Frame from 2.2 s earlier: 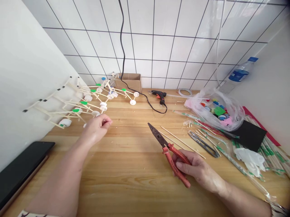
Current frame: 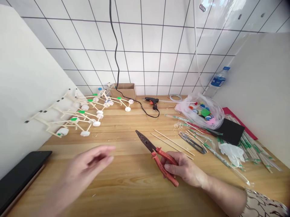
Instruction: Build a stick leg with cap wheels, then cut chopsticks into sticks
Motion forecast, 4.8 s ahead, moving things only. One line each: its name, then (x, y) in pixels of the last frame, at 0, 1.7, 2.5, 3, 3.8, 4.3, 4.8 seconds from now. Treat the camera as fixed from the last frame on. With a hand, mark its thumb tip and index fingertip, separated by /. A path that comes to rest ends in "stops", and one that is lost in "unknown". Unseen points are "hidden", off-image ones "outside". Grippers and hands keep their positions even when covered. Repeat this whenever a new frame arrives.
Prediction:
red-handled long-nose pliers: (157, 154) (150, 155) (149, 154) (122, 146) stops
pair of wooden chopsticks: (173, 143) (173, 143) (173, 143) (166, 143) (162, 142) (160, 146) (181, 144)
right hand: (164, 167)/(163, 167) (155, 166)/(153, 165) (180, 149)/(179, 148) (178, 148)/(176, 151) (167, 151)/(168, 155) (161, 161)/(162, 163) (168, 156)/(165, 157)

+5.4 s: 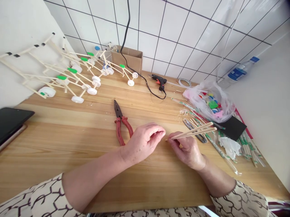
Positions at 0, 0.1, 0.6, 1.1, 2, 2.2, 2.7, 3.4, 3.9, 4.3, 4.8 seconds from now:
pair of wooden chopsticks: (192, 132) (199, 133) (194, 127) (197, 123) (208, 122) (207, 121) (208, 126) (202, 128) (196, 130) (191, 142) (177, 142)
left hand: (164, 132)/(166, 137) (164, 132)/(166, 137) (163, 133)/(165, 135) (171, 143)/(171, 151) (174, 149)/(171, 155) (172, 148)/(167, 157) (170, 148)/(163, 156) (173, 147)/(169, 157) (161, 140)/(159, 149) (157, 146)/(159, 146) (155, 145)/(155, 148)
right hand: (172, 140)/(168, 141) (172, 140)/(168, 141) (171, 139)/(169, 141) (178, 132)/(178, 135) (175, 135)/(173, 139) (173, 140)/(171, 143) (181, 133)/(180, 135) (172, 141)/(172, 144) (171, 144)/(169, 149) (174, 144)/(170, 141) (173, 144)/(171, 150)

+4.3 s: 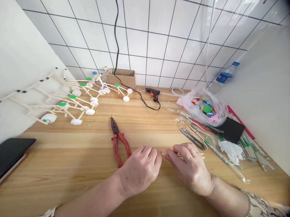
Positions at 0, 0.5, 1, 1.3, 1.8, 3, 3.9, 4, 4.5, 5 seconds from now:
pair of wooden chopsticks: (174, 155) (166, 156) (166, 156) (170, 145) (168, 154) (165, 157) (168, 161) stops
left hand: (154, 159)/(157, 159) (151, 159)/(153, 162) (157, 157)/(160, 154) (164, 161)/(167, 162) (166, 153)/(169, 152) (162, 160)/(159, 171) (166, 162)/(158, 178) (165, 162)/(157, 177) (165, 161)/(156, 175) (165, 161)/(156, 174)
right hand: (170, 155)/(166, 153) (170, 156)/(170, 162) (170, 155)/(169, 163) (171, 148)/(172, 154) (166, 151)/(167, 157) (175, 156)/(173, 155) (182, 147)/(175, 155) stops

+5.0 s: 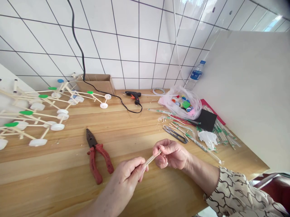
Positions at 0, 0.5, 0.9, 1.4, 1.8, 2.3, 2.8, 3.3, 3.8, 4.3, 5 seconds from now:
red-handled long-nose pliers: (95, 149) (95, 149) (95, 149) (95, 149) (95, 149) (95, 149) (95, 149) (95, 149) (95, 149) (95, 149) (133, 147)
pair of wooden chopsticks: (148, 163) (146, 160) (147, 161) (147, 161) (145, 160) (144, 159) (143, 163) (143, 160) (143, 156) (91, 125) (98, 128)
left hand: (147, 163)/(139, 180) (146, 161)/(138, 176) (146, 161)/(143, 177) (147, 161)/(138, 178) (146, 160)/(137, 175) (145, 159)/(142, 171) (148, 162)/(146, 170) (147, 160)/(145, 167) (143, 159)/(142, 165) (98, 132)/(99, 129) (103, 131)/(105, 132)
right hand: (160, 146)/(155, 154) (158, 143)/(152, 152) (160, 146)/(155, 154) (160, 147)/(155, 154) (158, 145)/(152, 152) (159, 142)/(159, 151) (153, 149)/(164, 156) (157, 143)/(165, 150) (163, 138)/(163, 149) (117, 169)/(122, 160) (135, 162)/(140, 164)

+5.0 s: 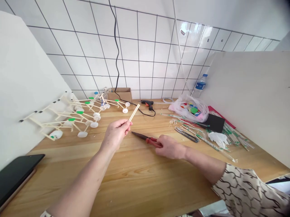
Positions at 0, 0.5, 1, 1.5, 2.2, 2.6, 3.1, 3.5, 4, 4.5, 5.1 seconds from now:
red-handled long-nose pliers: (151, 140) (167, 128) (169, 130) (165, 136) (165, 139) (164, 138) (164, 138) (164, 138) (164, 138) (165, 136) (169, 135)
pair of wooden chopsticks: (130, 121) (143, 124) (144, 124) (150, 128) (154, 130) (154, 130) (154, 130) (154, 130) (154, 130) (154, 129) (139, 126)
left hand: (134, 122)/(133, 125) (146, 126)/(145, 128) (146, 126)/(146, 128) (151, 130)/(152, 134) (154, 132)/(152, 140) (153, 133)/(154, 139) (153, 133)/(153, 139) (153, 132)/(153, 139) (153, 133)/(154, 139) (155, 132)/(155, 139) (143, 124)/(144, 125)
right hand: (154, 152)/(159, 152) (175, 141)/(170, 139) (177, 143)/(168, 140) (173, 151)/(165, 144) (172, 154)/(165, 149) (172, 155)/(165, 150) (172, 155)/(165, 150) (172, 154)/(163, 146) (172, 154)/(162, 145) (174, 152)/(163, 141) (174, 148)/(167, 141)

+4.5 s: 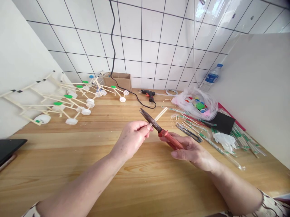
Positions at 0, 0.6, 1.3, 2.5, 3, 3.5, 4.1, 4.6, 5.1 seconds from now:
red-handled long-nose pliers: (164, 134) (169, 132) (167, 142) (167, 142) (167, 142) (166, 140) (167, 141) (167, 134) (165, 136)
pair of wooden chopsticks: (151, 124) (133, 118) (165, 141) (164, 143) (164, 143) (157, 134) (140, 119) (136, 117) (143, 121)
left hand: (153, 127)/(151, 135) (139, 116)/(139, 118) (165, 141)/(164, 151) (165, 144)/(165, 151) (166, 145)/(165, 152) (159, 137)/(159, 144) (144, 120)/(145, 124) (139, 118)/(140, 120) (145, 122)/(143, 130)
right hand: (172, 155)/(161, 139) (173, 148)/(166, 139) (174, 139)/(166, 137) (178, 132)/(174, 134) (178, 132)/(174, 135) (168, 144)/(167, 138) (171, 147)/(175, 155) (174, 143)/(169, 147) (169, 149)/(162, 143)

